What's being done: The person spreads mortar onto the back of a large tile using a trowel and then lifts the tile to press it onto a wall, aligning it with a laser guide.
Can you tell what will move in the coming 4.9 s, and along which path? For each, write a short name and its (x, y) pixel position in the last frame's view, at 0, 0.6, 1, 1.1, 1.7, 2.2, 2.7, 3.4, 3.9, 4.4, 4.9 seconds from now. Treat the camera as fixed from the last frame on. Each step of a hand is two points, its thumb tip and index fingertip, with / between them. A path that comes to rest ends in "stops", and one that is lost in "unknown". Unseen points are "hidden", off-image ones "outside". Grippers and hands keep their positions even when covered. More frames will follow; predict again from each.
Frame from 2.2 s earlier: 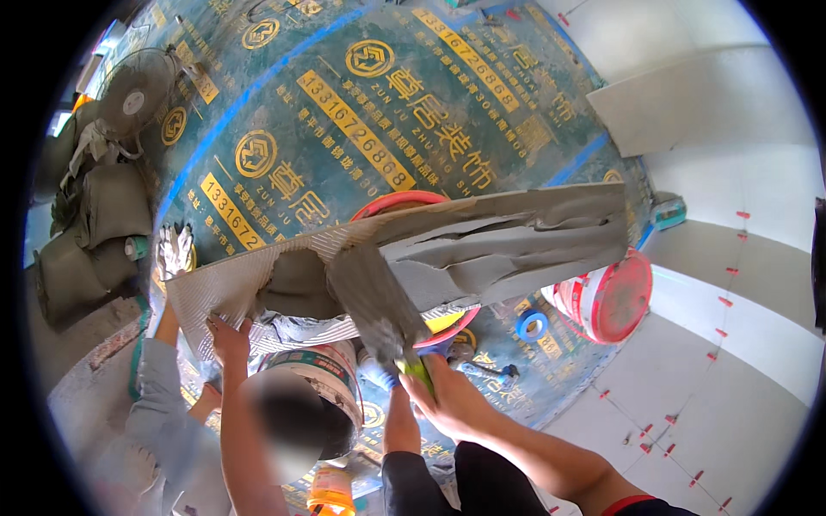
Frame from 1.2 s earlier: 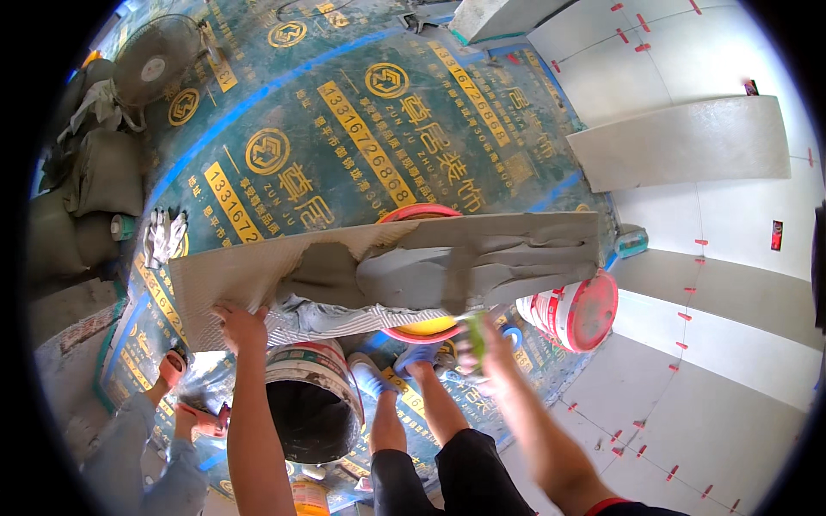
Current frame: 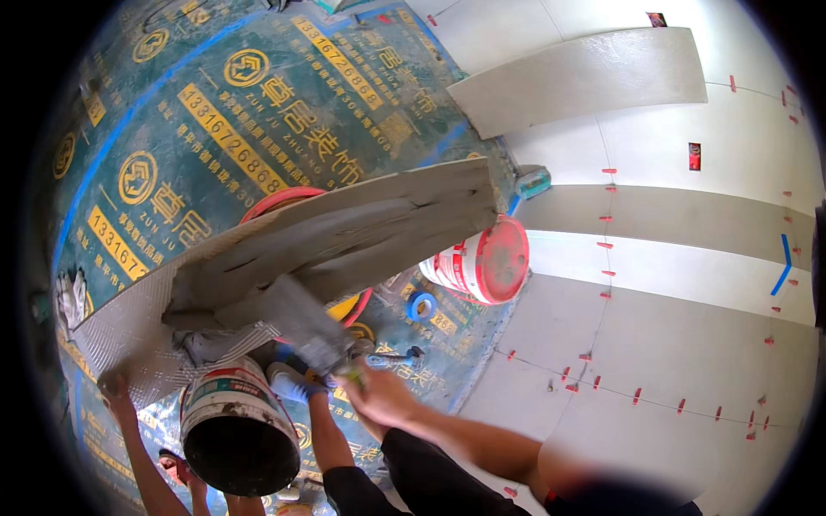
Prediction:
green-handled trowel: (314, 330) (500, 243) (478, 242) (467, 242) (486, 262) (510, 245) (496, 249) (207, 360) (294, 273) (157, 361) (235, 312)
left hand: (117, 377)/(100, 377) (223, 452)/(197, 446) (351, 475)/(322, 466) (353, 475)/(327, 465) (355, 469)/(330, 462) (368, 469)/(343, 458) (364, 463)/(339, 456) (383, 457)/(354, 451) (377, 465)/(355, 465) (374, 470)/(351, 468) (369, 471)/(348, 469)
right hand: (346, 376)/(357, 362) (510, 273)/(518, 273) (480, 261)/(460, 274) (471, 264)/(450, 273) (486, 293)/(483, 301) (521, 261)/(513, 278) (511, 276)/(505, 290) (233, 396)/(240, 425) (329, 318)/(347, 295) (178, 397)/(201, 386) (256, 328)/(256, 350)

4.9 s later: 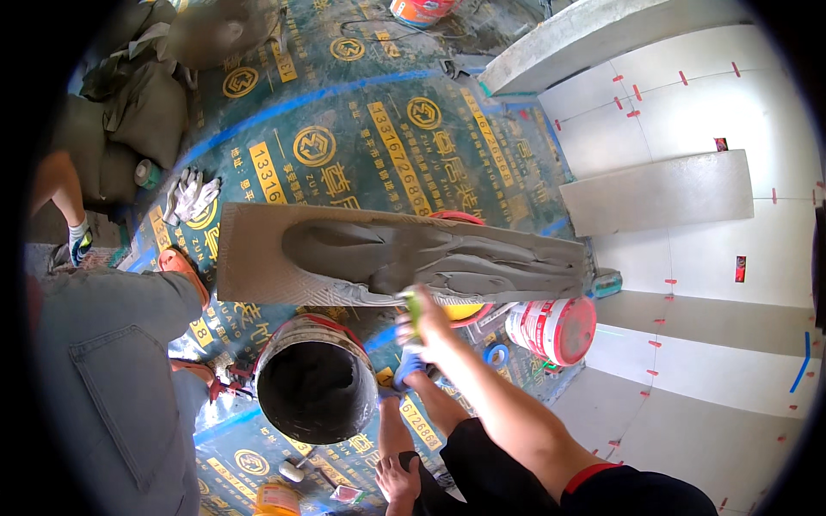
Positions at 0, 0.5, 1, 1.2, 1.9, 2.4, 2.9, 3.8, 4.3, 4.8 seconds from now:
green-handled trowel: (407, 268) (403, 230) (477, 253) (448, 261) (467, 282) (306, 289) (482, 294) (382, 314) (311, 340) (286, 298)
left hand: (417, 461)/(394, 456) (418, 451)/(396, 448) (434, 441)/(410, 440) (433, 442)/(409, 442) (435, 441)/(408, 441) (428, 448)/(404, 446) (422, 453)/(402, 452) (432, 451)/(410, 451) stops
right hand: (420, 285)/(404, 304) (414, 266)/(423, 265) (490, 291)/(497, 292) (459, 296)/(465, 294) (489, 305)/(478, 326) (317, 323)/(330, 330) (479, 338)/(481, 336) (415, 353)/(419, 349) (363, 364)/(374, 357) (331, 342)/(337, 334)

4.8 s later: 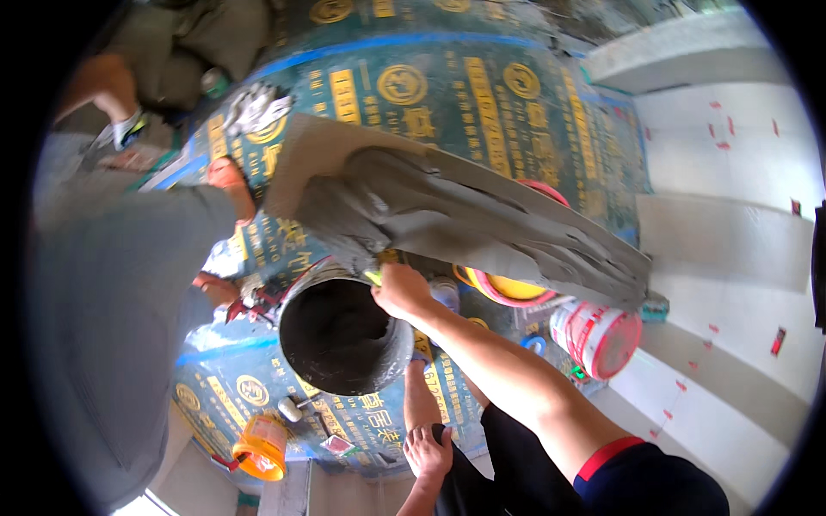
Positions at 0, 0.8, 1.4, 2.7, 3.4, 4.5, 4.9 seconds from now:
green-handled trowel: (341, 228) (543, 291) (520, 315) (448, 230) (348, 201) (439, 163) (377, 107)
left hand: (449, 432)/(428, 426) (428, 427)/(409, 422) (437, 422)/(417, 418) (446, 427)/(424, 424) (460, 417)/(438, 420) stops
right hand: (379, 288)/(387, 280) (564, 326)/(570, 318) (563, 330)/(561, 314) (470, 280)/(488, 274) (381, 233)/(402, 219) (462, 200)/(465, 212) (385, 120)/(396, 136)

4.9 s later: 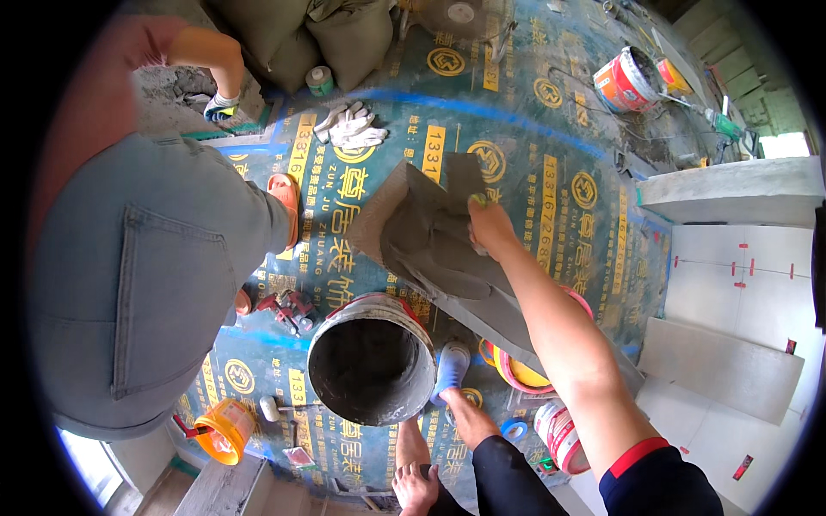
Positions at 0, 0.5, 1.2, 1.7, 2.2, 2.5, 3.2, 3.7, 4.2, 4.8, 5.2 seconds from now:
green-handled trowel: (469, 188) (385, 259) (376, 260) (345, 294) (387, 288) (373, 272) (349, 245) (390, 246) (405, 235) (395, 210) (503, 218)
left hand: (432, 471)/(417, 466) (424, 476)/(404, 468) (409, 478)/(391, 469) (410, 478)/(393, 471) (420, 477)/(402, 469) (428, 474)/(409, 468) (438, 475)/(424, 469) (423, 476)/(412, 472) (420, 474)/(401, 467) (409, 474)/(391, 465) (412, 473)/(396, 468)
right hand: (472, 203)/(473, 219) (402, 293)/(403, 307) (378, 300)/(364, 317) (365, 340)/(383, 336) (415, 323)/(433, 315) (409, 300)/(429, 315) (375, 268)/(383, 291) (403, 286)/(416, 298) (403, 275)/(403, 297) (381, 240)/(381, 260) (475, 241)/(487, 251)

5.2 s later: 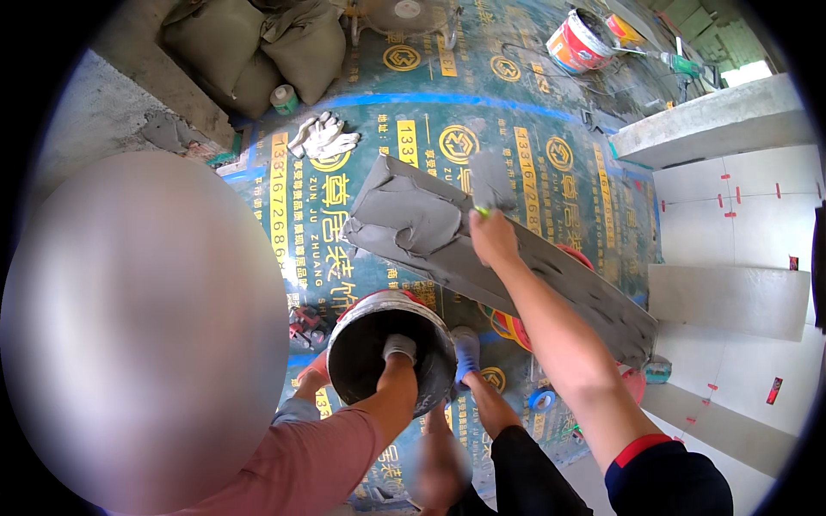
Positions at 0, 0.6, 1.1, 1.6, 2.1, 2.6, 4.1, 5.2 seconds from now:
green-handled trowel: (490, 188) (376, 166) (369, 269) (455, 299) (475, 406) (443, 398) stops
long mortar-coated tile: (503, 264) (503, 264) (503, 264) (503, 264) (503, 264) (503, 264) (485, 285) (541, 301)
left hand: (454, 459)/(437, 457) (456, 462)/(437, 461) (461, 459)/(442, 460) (457, 458)/(439, 459) (451, 458)/(436, 455) (445, 455)/(431, 445) (456, 313)/(474, 310) (432, 291)/(439, 279)
right hand: (469, 214)/(482, 222) (373, 197)/(388, 211) (397, 293)/(415, 297) (473, 349)/(484, 338) (515, 430)/(504, 442) (493, 423)/(485, 434) (658, 323)/(656, 324) (661, 337)/(642, 345)

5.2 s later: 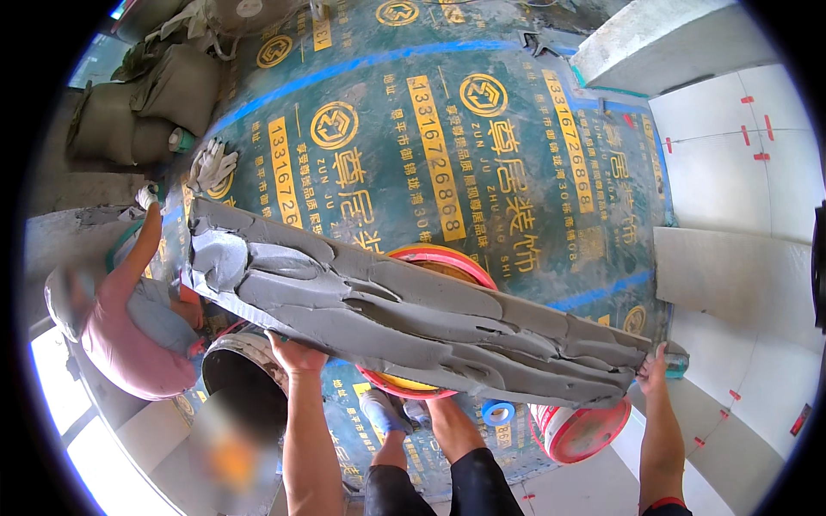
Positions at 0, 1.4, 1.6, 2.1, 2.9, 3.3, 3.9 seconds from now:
long mortar-coated tile: (419, 322) (474, 475) (487, 484) outside hidden hidden hidden
left hand: (266, 323)/(290, 302) (395, 444)/(416, 444) (407, 436)/(428, 439) (394, 448)/(451, 459) outside unknown
right hand: (665, 343)/(640, 349) outside outside unknown

